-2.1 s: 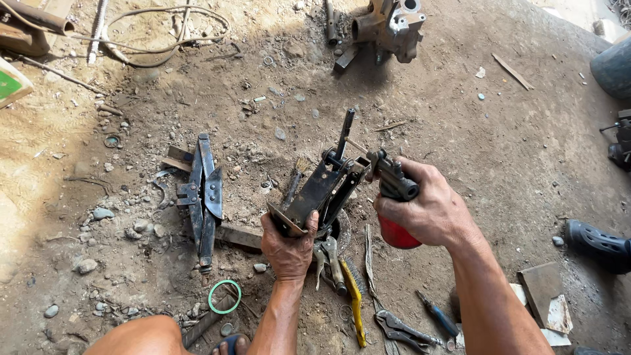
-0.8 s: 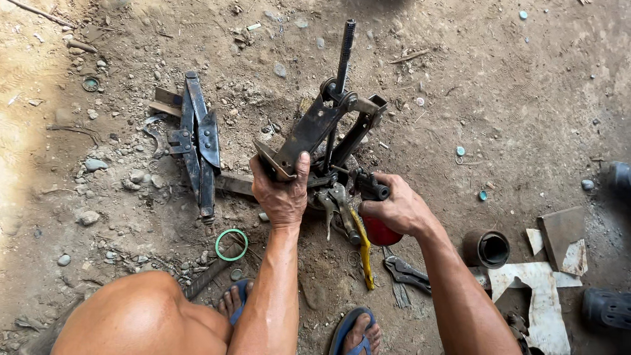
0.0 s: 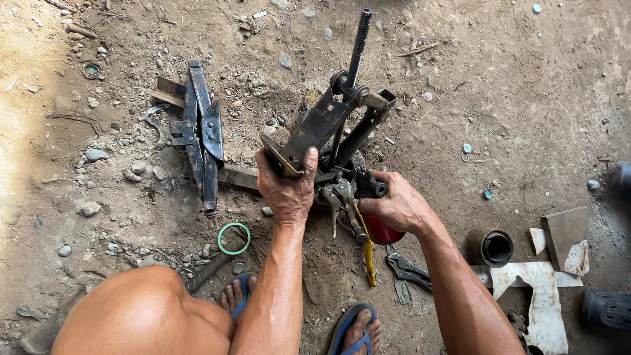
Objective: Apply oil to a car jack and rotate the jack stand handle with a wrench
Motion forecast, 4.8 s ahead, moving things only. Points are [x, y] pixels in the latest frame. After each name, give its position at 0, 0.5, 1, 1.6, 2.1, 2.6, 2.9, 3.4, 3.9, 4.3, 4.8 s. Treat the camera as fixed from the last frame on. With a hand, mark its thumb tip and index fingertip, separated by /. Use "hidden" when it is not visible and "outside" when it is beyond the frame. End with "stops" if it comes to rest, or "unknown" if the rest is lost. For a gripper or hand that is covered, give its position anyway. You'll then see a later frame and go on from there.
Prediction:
black scissor car jack: [335, 126] [335, 128] [338, 128] [322, 126] [304, 107] outside outside outside outside outside outside
red pump oil can: [381, 217] [378, 217] [384, 218] [408, 212] [415, 243] stops
silver locking pliers (wrench): [345, 207] [343, 205] [345, 206] [332, 207] [345, 198] [559, 73] [537, 145] outside [420, 121] outside [484, 64]
left hand: [316, 155]/[282, 156] [319, 159]/[285, 159] [318, 160]/[283, 160] [283, 152]/[267, 160] [246, 150]/[245, 164] [209, 48]/[256, 65] [201, 8]/[247, 25] [190, 19]/[246, 26] [193, 19]/[238, 32] outside/[249, 38] [172, 14]/[232, 15]
right hand: [354, 212]/[365, 202] [352, 211]/[363, 201] [365, 212]/[372, 198] [396, 219]/[409, 206] [328, 218]/[358, 205] outside/[603, 43] [522, 268]/[573, 258] outside [395, 175]/[385, 153] outside [445, 123]/[438, 61]

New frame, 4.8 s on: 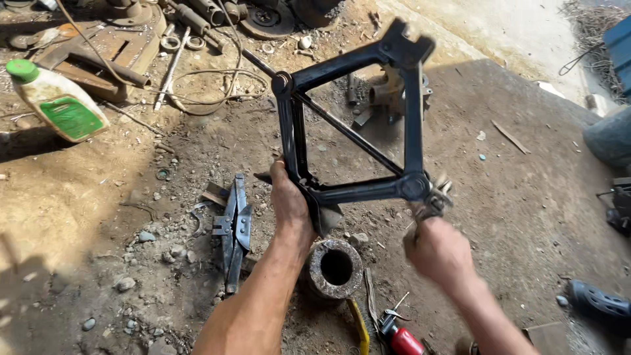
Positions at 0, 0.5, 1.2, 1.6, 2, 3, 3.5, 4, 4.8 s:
black scissor car jack: [347, 133] [348, 127] [346, 130] [331, 128] [360, 139] [355, 145] [338, 132] [362, 146] [344, 136]
silver locking pliers (wrench): [432, 205] [492, 213] [502, 138] [395, 226] [519, 148] [518, 162] [403, 244] [481, 188] [429, 208]
left hand: [275, 171]/[301, 172] [281, 158]/[294, 173] [278, 157]/[287, 175] [268, 165]/[304, 180] [289, 161]/[319, 179] [290, 161]/[306, 171] [276, 160]/[304, 173] [288, 159]/[294, 160] [278, 159]/[307, 170]
right hand: [414, 236]/[408, 200] [478, 237]/[503, 212] [570, 141]/[519, 117] [379, 290]/[362, 275] [553, 158]/[543, 128] [566, 160]/[552, 138] [366, 306]/[371, 275] [529, 157]/[493, 159] [403, 245]/[403, 207]

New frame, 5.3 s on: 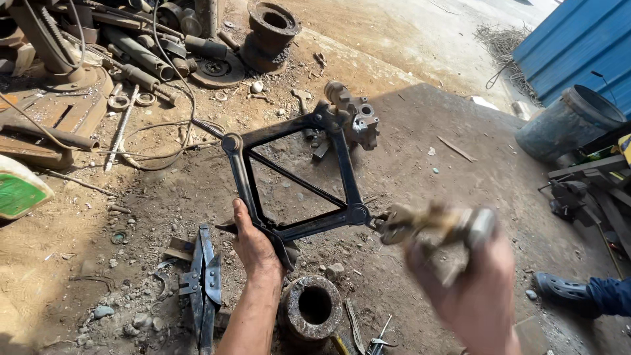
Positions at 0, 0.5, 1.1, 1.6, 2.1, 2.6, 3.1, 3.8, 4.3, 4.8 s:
black scissor car jack: [294, 177] [291, 180] [285, 175] [299, 186] [283, 177] [300, 184] [281, 181] [287, 178] [289, 184] [277, 178]
silver locking pliers (wrench): [434, 225] [392, 209] [359, 266] [427, 181] [435, 182] [445, 184] [353, 262] [365, 271] [426, 186] [423, 204]
left hand: [235, 205]/[263, 215] [229, 210]/[261, 218] [227, 206]/[263, 221] [237, 208]/[248, 213] [225, 210]/[261, 222] [239, 205]/[259, 211] [227, 210]/[255, 217] [235, 199]/[254, 209] [233, 200]/[251, 205] [221, 206]/[250, 220]
right hand: [409, 253]/[428, 226] [410, 247]/[375, 254] [338, 325]/[359, 333] [462, 168]/[447, 144] unknown

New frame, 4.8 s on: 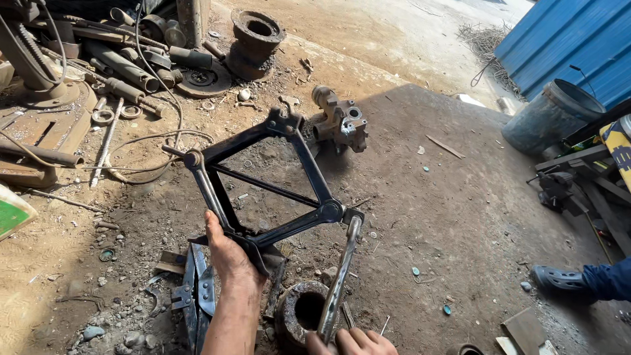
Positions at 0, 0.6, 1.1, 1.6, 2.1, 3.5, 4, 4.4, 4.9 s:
black scissor car jack: [264, 185] [276, 193] [279, 192] [273, 187] [268, 190] [266, 188] [281, 196] [275, 194] [261, 199]
silver locking pliers (wrench): [410, 204] [405, 235] [399, 196] [359, 273] [374, 186] [343, 278] [379, 195] [391, 259] [318, 280]
left hand: [209, 216]/[239, 229] [217, 215]/[248, 231] [220, 216]/[247, 223] [217, 211]/[241, 218] [218, 217]/[241, 212] [208, 214]/[237, 226] [210, 224]/[224, 217] [217, 217]/[242, 224] [215, 223]/[241, 229]

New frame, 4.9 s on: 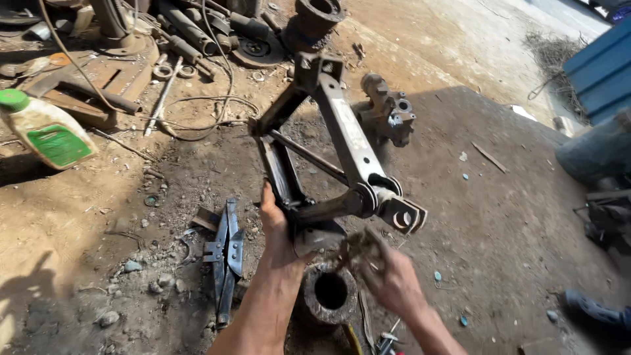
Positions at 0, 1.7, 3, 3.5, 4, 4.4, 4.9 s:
black scissor car jack: [317, 163] [344, 224] [380, 216] [370, 206] [369, 212] [369, 214] [382, 205]
silver locking pliers (wrench): [355, 254] [421, 209] stops
left hand: [270, 178]/[292, 189] [306, 191]/[329, 187] [333, 199]/[357, 208] [321, 189]/[347, 193] [318, 189]/[341, 184] [324, 198]/[342, 195] [326, 196]/[336, 192]
right hand: [368, 269]/[368, 251] [427, 326]/[403, 332] [459, 320]/[418, 323] [442, 309]/[418, 313] [417, 338]/[427, 344] [433, 322]/[418, 341] [458, 311]/[437, 332]

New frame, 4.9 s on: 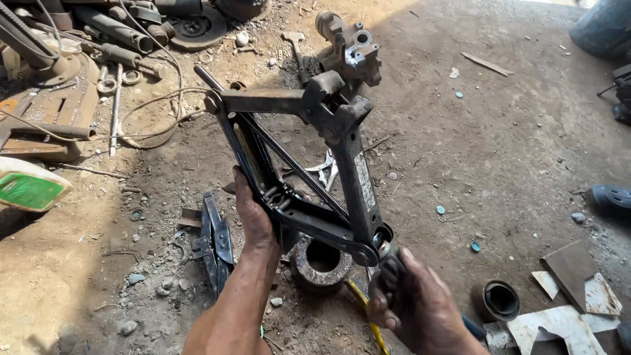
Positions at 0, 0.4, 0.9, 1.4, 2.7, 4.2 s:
black scissor car jack: [301, 173] [294, 167] [283, 176] [267, 177] [269, 166] [234, 149]
left hand: [239, 181]/[263, 171] [228, 168]/[266, 172] [214, 176]/[250, 167] [201, 183]/[226, 158] [207, 172]/[237, 162] [165, 172]/[208, 153]
right hand: [399, 259]/[383, 286] [376, 279]/[374, 291] [388, 287]/[374, 275] [374, 291]/[370, 287] [378, 245]/[355, 283] [339, 241]/[336, 264]

